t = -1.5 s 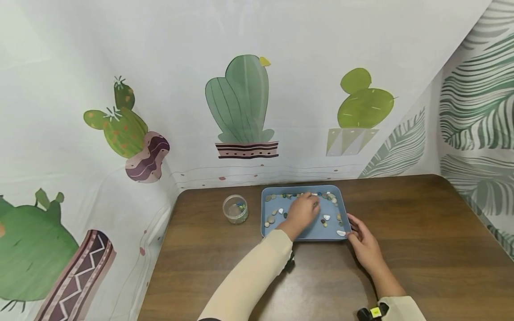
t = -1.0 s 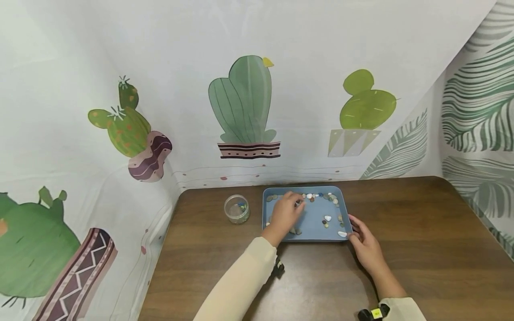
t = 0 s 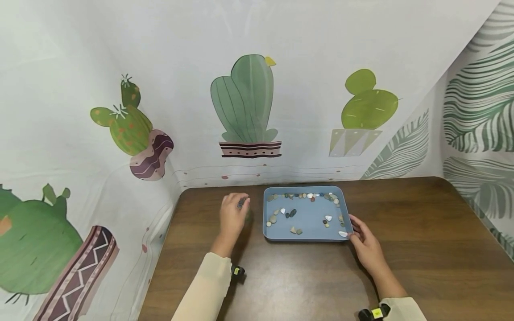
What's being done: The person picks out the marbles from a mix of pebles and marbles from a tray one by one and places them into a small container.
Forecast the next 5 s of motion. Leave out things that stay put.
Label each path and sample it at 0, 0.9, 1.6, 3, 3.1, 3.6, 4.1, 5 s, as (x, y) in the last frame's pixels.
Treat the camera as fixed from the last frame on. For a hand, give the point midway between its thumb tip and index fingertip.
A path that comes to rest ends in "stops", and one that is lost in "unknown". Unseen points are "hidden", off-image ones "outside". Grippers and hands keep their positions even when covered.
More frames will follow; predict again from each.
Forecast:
left hand: (250, 198) (236, 195) (243, 196) (289, 204) (294, 203) (308, 203) (322, 200) (327, 199)

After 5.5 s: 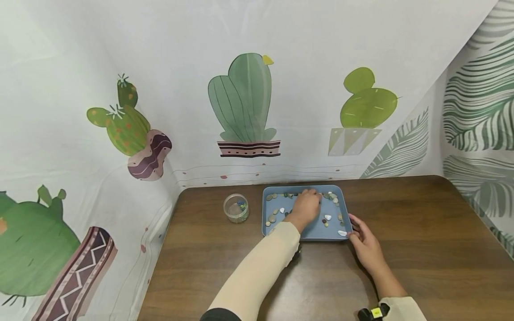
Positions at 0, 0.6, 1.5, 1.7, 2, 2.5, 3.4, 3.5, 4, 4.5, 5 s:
dark blue glass marble: hidden (317, 199) (288, 196) (276, 195) (260, 198) (235, 202) hidden hidden hidden hidden hidden
left hand: (323, 201) (322, 199) (298, 193) (286, 192) (269, 194) (243, 200) (233, 198) (232, 197) (236, 197) (250, 197) (272, 200)

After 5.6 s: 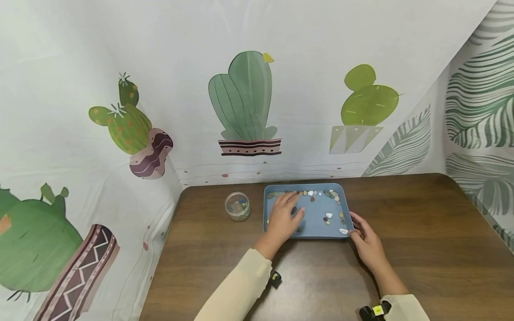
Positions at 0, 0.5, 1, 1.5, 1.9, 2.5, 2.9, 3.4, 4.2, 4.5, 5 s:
dark green glass marble: (327, 193) (327, 193) hidden hidden hidden hidden (318, 201) (287, 192) (238, 200) hidden hidden
left hand: (304, 201) (320, 202) (332, 200) (335, 199) (334, 200) (331, 203) (326, 198) (296, 190) (245, 196) (237, 199) (230, 197)

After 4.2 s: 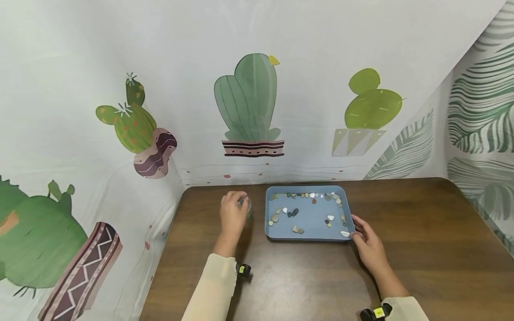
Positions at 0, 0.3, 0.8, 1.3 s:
left hand: (248, 197) (240, 199) (232, 197) (235, 196)

